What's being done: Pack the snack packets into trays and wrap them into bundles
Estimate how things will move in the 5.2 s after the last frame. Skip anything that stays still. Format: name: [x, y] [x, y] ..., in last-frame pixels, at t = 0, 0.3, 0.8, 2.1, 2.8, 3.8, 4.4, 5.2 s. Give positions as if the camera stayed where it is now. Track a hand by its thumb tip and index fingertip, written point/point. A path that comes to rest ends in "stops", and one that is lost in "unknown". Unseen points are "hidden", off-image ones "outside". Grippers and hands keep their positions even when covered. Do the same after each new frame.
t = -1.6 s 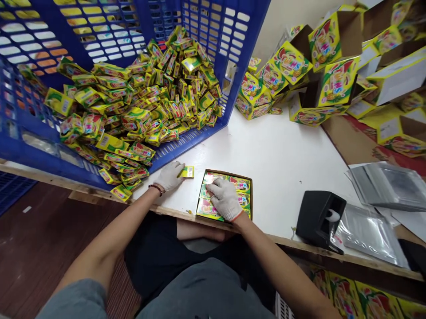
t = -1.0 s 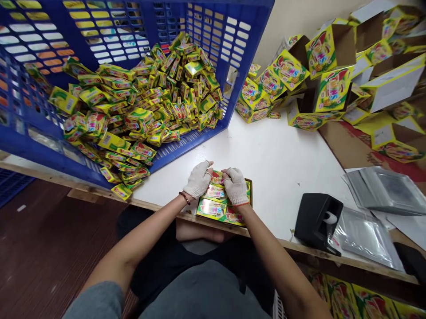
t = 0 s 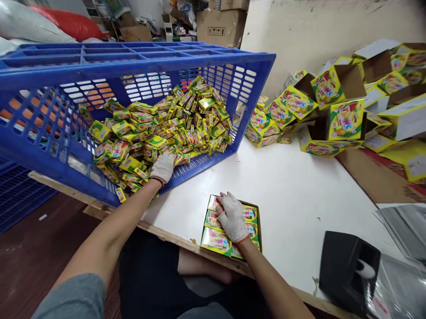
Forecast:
yellow snack packet: hidden [203, 183] [255, 224] [238, 211] [247, 225] [247, 225] hidden hidden
yellow snack packet: hidden hidden [177, 190] [177, 190] [194, 193] hidden hidden hidden
yellow snack packet: hidden hidden [203, 188] [223, 204] [226, 202] hidden hidden hidden
right hand: [218, 207]/[217, 200] [231, 204]/[230, 193] [269, 216]/[259, 206] [241, 203]/[234, 201] [246, 235]/[242, 219] [249, 210]/[245, 207] [255, 201]/[258, 189] unknown

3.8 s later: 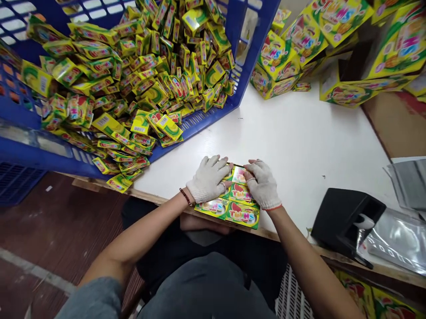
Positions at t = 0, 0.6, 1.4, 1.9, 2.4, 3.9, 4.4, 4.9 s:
yellow display tray of snack packets: [230, 195] [230, 195] [230, 195] [230, 195] [236, 202] [235, 192] [245, 203] [238, 203]
clear plastic tray cover: [397, 239] [397, 239] hidden hidden [233, 204] [236, 191] [244, 204] [237, 202]
left hand: [231, 183]/[232, 167] [238, 184]/[242, 168] [241, 198]/[246, 177] [242, 229]/[241, 203] [212, 187]/[210, 175] [215, 161]/[216, 157] [229, 170]/[235, 159] [264, 206]/[267, 191]
right hand: [247, 173]/[243, 170] [255, 163]/[258, 149] unknown

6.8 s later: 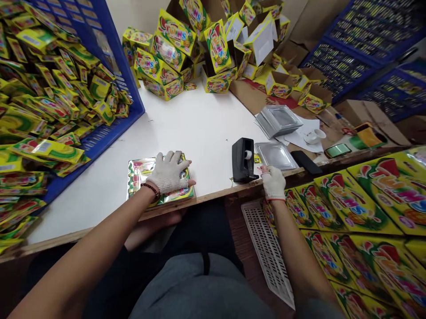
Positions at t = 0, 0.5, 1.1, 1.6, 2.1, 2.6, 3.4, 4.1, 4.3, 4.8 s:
yellow display tray of snack packets: [160, 180] [162, 178] [161, 180] [162, 180] [162, 182] [162, 166] [162, 163] [163, 166] stops
clear plastic tray cover: [160, 178] [162, 176] [161, 179] [162, 179] [161, 181] [162, 164] [163, 161] [163, 165] stops
left hand: [194, 182]/[189, 162] [189, 169]/[191, 161] [185, 165]/[189, 159] [185, 173]/[188, 160] [162, 192]/[167, 178] [167, 192]/[176, 183] [167, 187]/[175, 180] [167, 190]/[173, 180] [167, 192]/[175, 181] [167, 191]/[170, 184]
right hand: [263, 166]/[260, 171] [256, 181]/[254, 185] [210, 177]/[215, 186] [187, 177]/[194, 178] [187, 204]/[175, 193] [242, 164]/[241, 158] [250, 183]/[249, 189] [176, 184]/[182, 191] stops

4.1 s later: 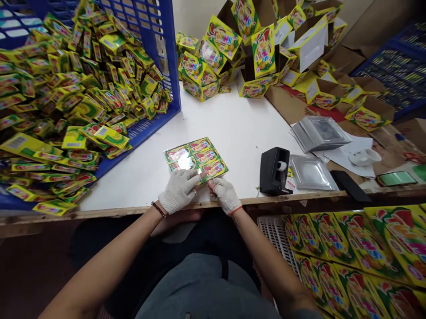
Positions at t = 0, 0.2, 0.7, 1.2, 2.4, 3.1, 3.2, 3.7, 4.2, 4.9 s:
yellow display tray of snack packets: [196, 162] [195, 164] [196, 163] [195, 163] [203, 171] [204, 157] [204, 156] [205, 158] stops
clear plastic tray cover: [196, 160] [195, 162] [196, 161] [195, 162] [203, 169] [204, 154] [204, 154] [205, 157] stops
left hand: [196, 186]/[202, 177] [196, 187]/[204, 178] [196, 187]/[199, 180] [209, 181]/[205, 181] [195, 200]/[198, 201] [205, 184]/[207, 183] [205, 183]/[207, 183] [204, 185]/[208, 185] [205, 188]/[211, 181] [190, 151]/[193, 150]
right hand: [207, 181]/[210, 189] [208, 184]/[211, 192] [207, 183]/[210, 192] [207, 186]/[211, 192] [222, 202]/[210, 196] [288, 186]/[287, 190] [288, 191]/[285, 196] [253, 198]/[250, 204] [219, 181]/[220, 188] [221, 164]/[228, 168]

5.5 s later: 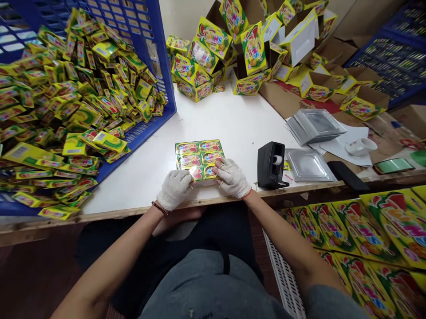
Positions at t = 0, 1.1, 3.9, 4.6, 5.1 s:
clear plastic tray cover: [200, 159] [205, 151] hidden hidden hidden
left hand: [192, 181]/[191, 181] [202, 174]/[204, 176] unknown
right hand: [216, 181]/[211, 171] [285, 170]/[281, 177] [420, 211]/[366, 172] unknown

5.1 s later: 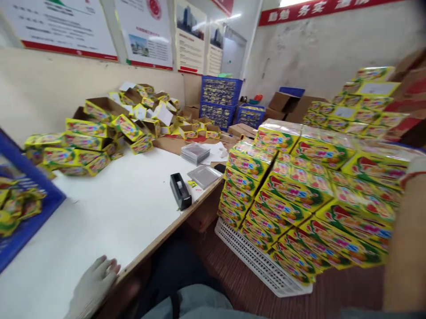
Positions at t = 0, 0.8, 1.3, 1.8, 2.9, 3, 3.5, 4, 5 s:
empty yellow cardboard tray: hidden [73, 144] [72, 153] [101, 197] [104, 267] [104, 267] [104, 267] [104, 267] [129, 262]
empty yellow cardboard tray: hidden [65, 170] [70, 172] [58, 200] [35, 210] stops
blue plastic crate of snack packets: [20, 204] [20, 204] [20, 204] [20, 204] [20, 204] [20, 204] hidden hidden outside
left hand: [109, 279]/[118, 273] [100, 245]/[96, 238] [107, 246]/[100, 239] [87, 249]/[91, 243] outside outside outside outside outside

